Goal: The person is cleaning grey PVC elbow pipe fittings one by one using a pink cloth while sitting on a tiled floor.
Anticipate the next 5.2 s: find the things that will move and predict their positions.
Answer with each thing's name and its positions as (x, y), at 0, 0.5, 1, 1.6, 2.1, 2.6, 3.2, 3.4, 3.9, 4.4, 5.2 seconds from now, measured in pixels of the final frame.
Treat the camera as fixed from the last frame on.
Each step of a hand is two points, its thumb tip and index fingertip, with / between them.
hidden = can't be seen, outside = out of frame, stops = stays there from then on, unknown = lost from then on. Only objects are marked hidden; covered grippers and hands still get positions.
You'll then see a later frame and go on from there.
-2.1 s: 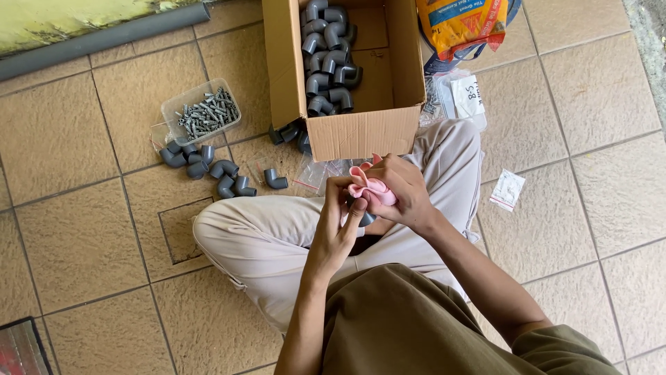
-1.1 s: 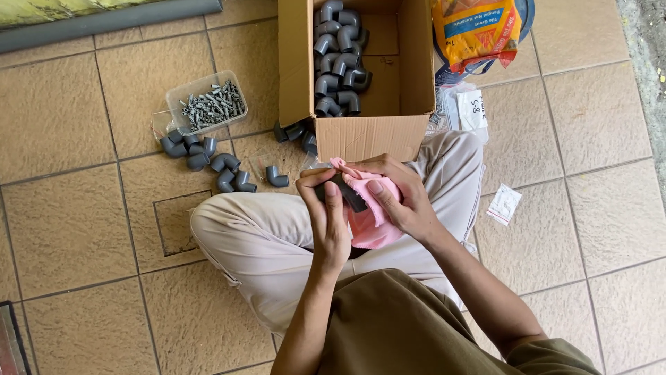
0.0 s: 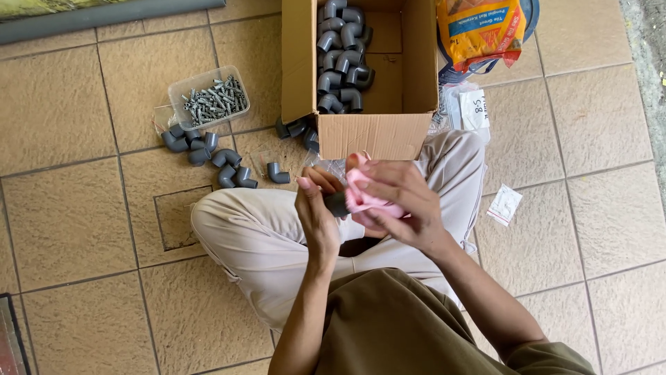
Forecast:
pink cloth: (366, 194) (374, 194) (376, 204) (390, 124) (384, 143) (377, 130) (392, 123) stops
grey PVC elbow fitting: (337, 203) (346, 200) (346, 197) (355, 181) (348, 161) (358, 143) (349, 162) (346, 161) (341, 163) (363, 174) (330, 183)
left hand: (296, 176)/(332, 192) (301, 185)/(333, 199) (300, 191)/(329, 198) (347, 178)/(343, 177) (322, 147)/(342, 149) (353, 139)/(354, 136) (353, 168)/(342, 143) (348, 184)/(326, 144) (342, 191)/(314, 165) (351, 192)/(343, 178) (298, 190)/(334, 159)
right hand: (364, 209)/(360, 185) (374, 197)/(364, 182) (366, 168)/(359, 178) (379, 112)/(394, 94) (377, 121)/(379, 101) (374, 110)/(385, 109) (366, 165)/(356, 141) (359, 169)/(364, 142) (350, 169)/(371, 143) (366, 163)/(386, 160) (326, 191)/(322, 172)

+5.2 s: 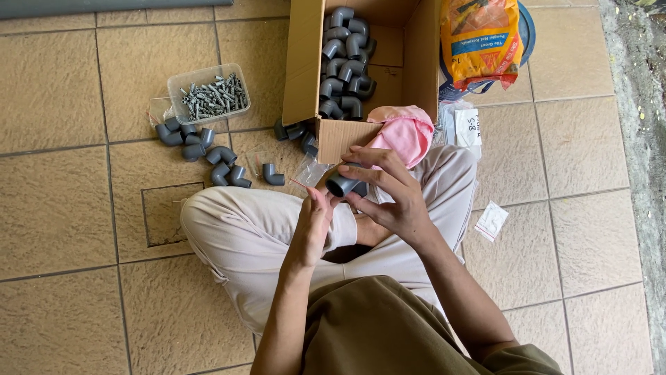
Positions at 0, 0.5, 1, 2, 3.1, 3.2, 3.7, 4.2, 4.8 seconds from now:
grey PVC elbow fitting: (348, 182) (348, 186) (346, 171) (375, 90) (347, 110) (346, 113) hidden hidden hidden
left hand: (314, 187)/(350, 160) (325, 186)/(347, 163) (316, 166)/(332, 149) (372, 99)/(368, 76) (326, 94)/(327, 98) (324, 94)/(328, 94) (331, 120)/(330, 104) (328, 128)/(327, 115) (338, 120)/(332, 102)
right hand: (342, 191)/(342, 171) (339, 196)/(338, 174) (349, 198)/(351, 158) (376, 111)/(382, 76) (360, 117)/(351, 104) (357, 123)/(348, 106) (363, 127)/(357, 107) stops

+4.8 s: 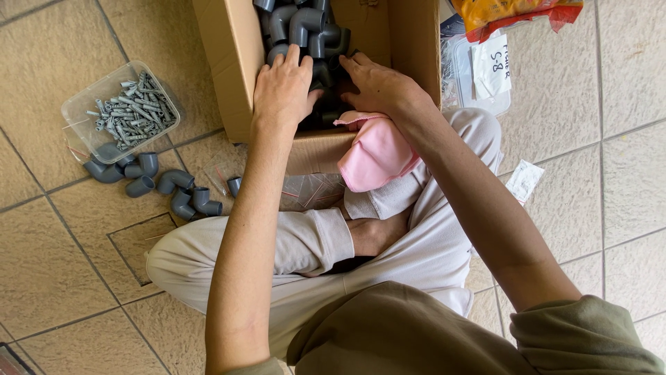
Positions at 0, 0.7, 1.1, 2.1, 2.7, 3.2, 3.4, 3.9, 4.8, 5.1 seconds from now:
grey PVC elbow fitting: hidden hidden hidden (215, 200) (269, 347) outside outside outside (300, 326) (281, 340)
left hand: (313, 93)/(299, 68) (307, 257)/(295, 240) (214, 232)/(190, 222) (238, 217)/(227, 205) outside/(252, 372) outside outside outside (317, 367)/(270, 342) (284, 374)/(253, 365)
right hand: (350, 98)/(344, 57) (311, 255)/(293, 236) (252, 230)/(218, 215) (224, 211)/(210, 203) (286, 324)/(277, 292) outside outside/(337, 366) (327, 372)/(329, 363) (319, 313)/(306, 287) (297, 341)/(288, 287)

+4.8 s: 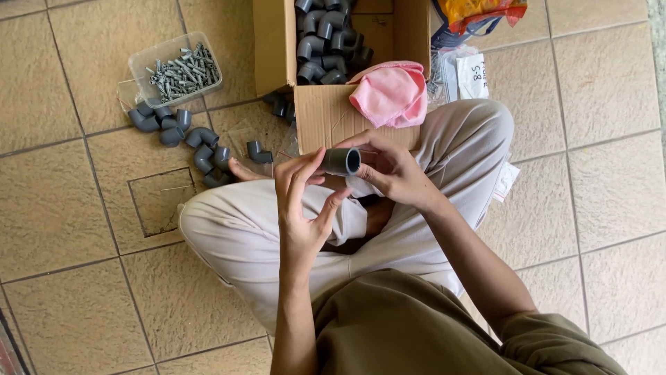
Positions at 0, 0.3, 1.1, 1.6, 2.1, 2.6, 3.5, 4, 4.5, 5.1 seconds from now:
pink cloth: (390, 95) (390, 95) (390, 95) (390, 95) (390, 95) (390, 95) (375, 92) (374, 78) (368, 147) (342, 209)
grey PVC elbow fitting: (339, 161) (323, 171) (313, 176) (310, 180) (315, 173) (305, 179) (290, 182) (287, 184) (278, 184) (322, 217)
left hand: (353, 186)/(323, 145) (326, 187)/(307, 162) (337, 197)/(300, 178) (338, 197)/(299, 180) (335, 202)/(300, 175) (309, 189)/(282, 171) (289, 192)/(280, 171) (287, 196)/(277, 169) (273, 196)/(268, 168) (314, 219)/(314, 194)
right hand: (351, 167)/(342, 145) (330, 194)/(329, 142) (337, 182)/(321, 150) (327, 181)/(314, 152) (333, 181)/(326, 141) (320, 198)/(321, 162) (370, 105)/(363, 90) (363, 102)/(362, 100) (404, 127)/(403, 133) (334, 191)/(312, 187)

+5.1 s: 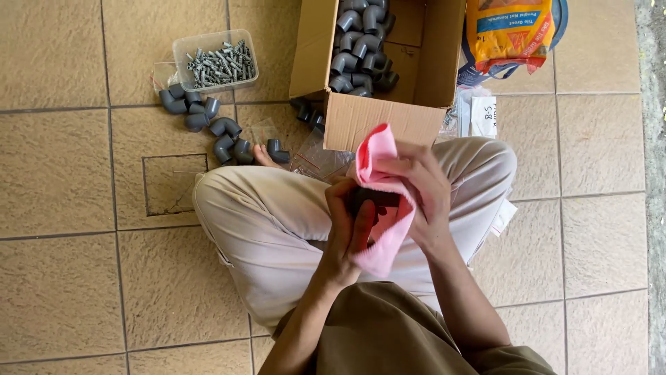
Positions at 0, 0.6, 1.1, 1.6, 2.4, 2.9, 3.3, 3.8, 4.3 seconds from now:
pink cloth: (383, 200) (370, 201) (384, 206) (376, 205) (372, 203) (397, 185) (387, 200) (379, 207) (384, 214)
grey PVC elbow fitting: (368, 201) (352, 199) (366, 199) (358, 197) (364, 210) (350, 188) (350, 183) (355, 209) (363, 207)
left hand: (363, 201)/(361, 181) (371, 213)/(371, 201) (382, 207)/(378, 179) (370, 206)/(370, 186) (380, 205)/(378, 193) (345, 198)/(339, 176) (347, 190)/(341, 167) (367, 211)/(364, 190) (369, 206)/(372, 192)
right hand: (397, 170)/(369, 169) (386, 159)/(384, 198) (382, 166)/(388, 194) (383, 169)/(392, 195) (405, 176)/(372, 178) (409, 134)/(430, 139) (431, 176)/(401, 149) (370, 224)/(366, 179) (373, 199)/(370, 193)

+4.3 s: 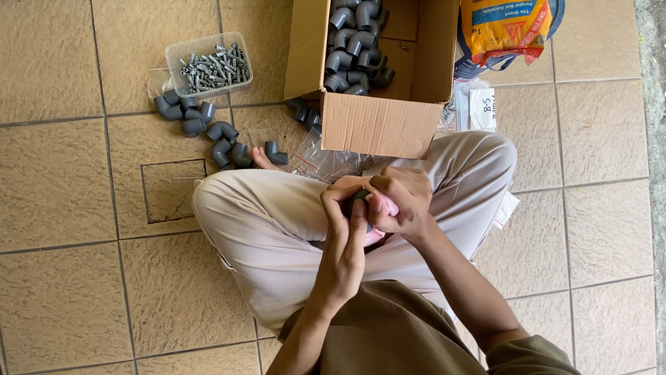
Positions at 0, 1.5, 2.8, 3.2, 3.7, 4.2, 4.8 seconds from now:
pink cloth: (379, 210) (361, 200) (385, 180) (364, 193) (356, 199) (361, 192) (369, 188)
grey PVC elbow fitting: (357, 204) (348, 183) (326, 177) (340, 184) (333, 164) (344, 160) (344, 154)
left hand: (363, 203)/(365, 188) (342, 175)/(346, 165) (332, 185)/(319, 162) (328, 185)/(336, 165) (335, 168)/(331, 152) (346, 162)/(345, 150) (331, 139)/(341, 143)
right hand: (367, 195)/(365, 189) (357, 178)/(355, 161) (408, 170)/(404, 154) (364, 207)/(364, 174) (349, 171)/(340, 174) (351, 155)/(354, 161) (343, 154)/(357, 146)

